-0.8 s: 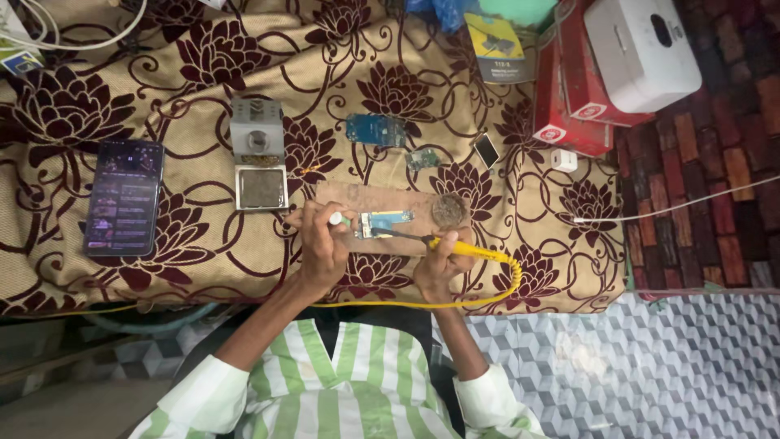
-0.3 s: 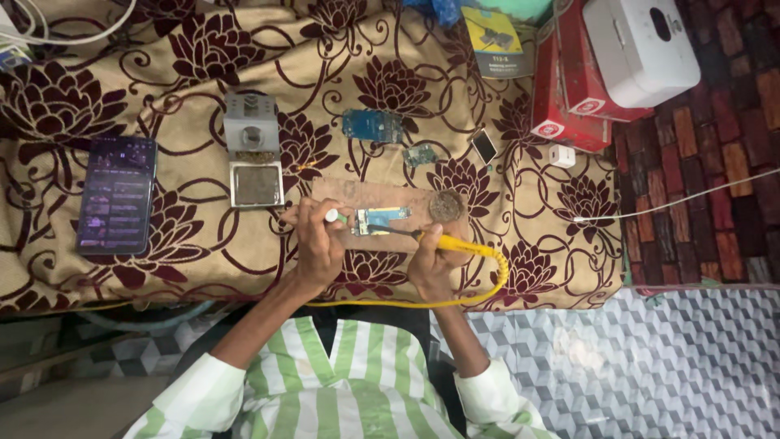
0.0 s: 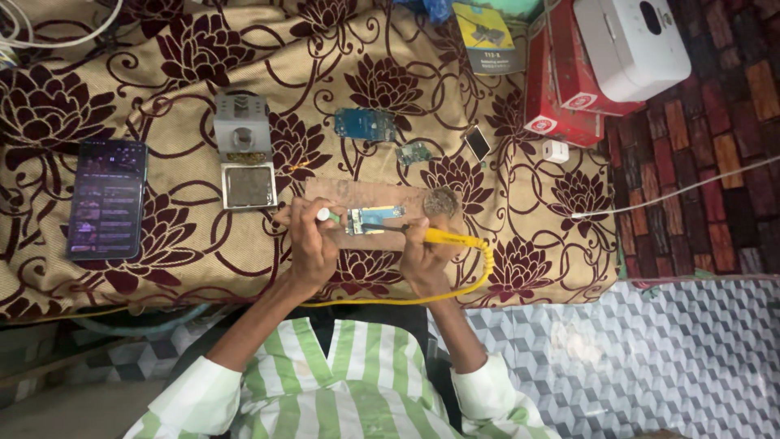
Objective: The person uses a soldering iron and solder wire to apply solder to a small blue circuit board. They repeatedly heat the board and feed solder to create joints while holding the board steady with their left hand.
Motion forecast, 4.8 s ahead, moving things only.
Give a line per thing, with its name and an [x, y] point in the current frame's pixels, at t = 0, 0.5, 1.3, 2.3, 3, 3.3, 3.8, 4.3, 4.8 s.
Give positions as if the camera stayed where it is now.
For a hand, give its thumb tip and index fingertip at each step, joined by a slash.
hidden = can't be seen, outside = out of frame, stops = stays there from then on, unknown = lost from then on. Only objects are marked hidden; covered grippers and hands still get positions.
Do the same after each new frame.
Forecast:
yellow soldering iron: [431, 235] [421, 224] [429, 229] [425, 235] [422, 226] [425, 223] [422, 231] [425, 233] [414, 231]
right hand: [418, 220]/[413, 228] [409, 215]/[407, 228] [411, 222]/[410, 222] [408, 224]/[410, 232] [410, 220]/[409, 211] [409, 216]/[408, 222] [405, 220]/[407, 229] [409, 221]/[411, 222] [399, 223]/[399, 218]

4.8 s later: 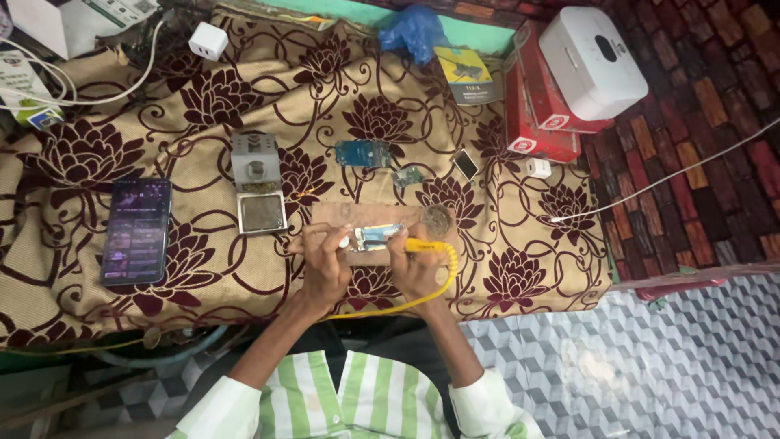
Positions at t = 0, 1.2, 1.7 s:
yellow soldering iron: [412, 245] [446, 254] [439, 261]
small green screwdriver with white cap: [345, 241] [334, 235] [320, 232]
left hand: [340, 242]/[348, 225] [337, 238]/[334, 220] [320, 234]/[315, 216]
right hand: [398, 239]/[397, 233] [460, 244]/[444, 247] [458, 254]/[443, 255]

